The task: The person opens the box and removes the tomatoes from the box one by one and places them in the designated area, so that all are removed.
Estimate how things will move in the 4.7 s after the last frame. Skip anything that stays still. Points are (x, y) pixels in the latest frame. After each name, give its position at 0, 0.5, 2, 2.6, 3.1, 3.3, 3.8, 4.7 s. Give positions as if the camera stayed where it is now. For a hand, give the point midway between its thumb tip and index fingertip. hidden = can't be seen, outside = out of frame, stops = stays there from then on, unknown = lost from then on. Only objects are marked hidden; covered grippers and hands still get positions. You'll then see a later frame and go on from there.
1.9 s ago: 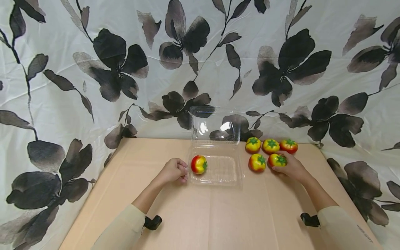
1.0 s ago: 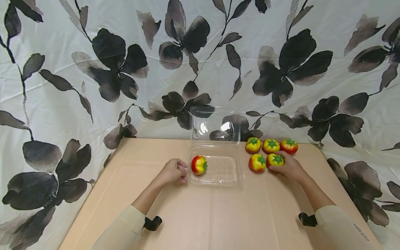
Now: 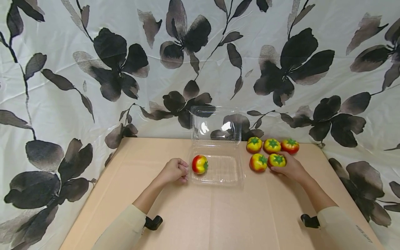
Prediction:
right hand: (275, 161) (274, 161) (275, 162) (276, 161) (276, 161) (276, 161) (280, 159) (268, 154)

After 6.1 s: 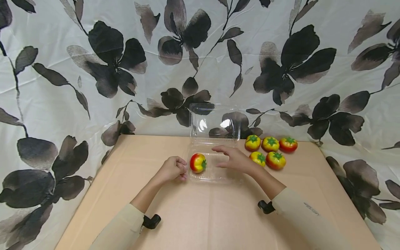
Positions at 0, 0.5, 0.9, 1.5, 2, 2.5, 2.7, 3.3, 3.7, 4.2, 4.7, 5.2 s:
red and yellow tomato: (198, 163) (198, 163) (198, 163) (198, 162) (198, 162) (198, 162) (198, 162) (200, 161) (204, 158) (212, 158) (221, 157) (236, 156)
right hand: (213, 158) (202, 161) (194, 163) (191, 164) (192, 165) (192, 165) (191, 165) (194, 163) (198, 160) (206, 158) (215, 157) (231, 156)

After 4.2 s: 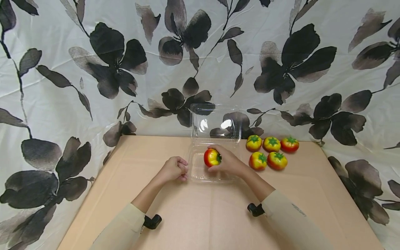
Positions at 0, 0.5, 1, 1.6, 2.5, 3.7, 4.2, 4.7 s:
red and yellow tomato: (212, 158) (222, 157) (237, 156) (261, 154) (296, 151) (302, 157) (300, 160) (299, 161)
right hand: (207, 158) (216, 157) (232, 156) (257, 153) (291, 149) (299, 156) (297, 158) (298, 161)

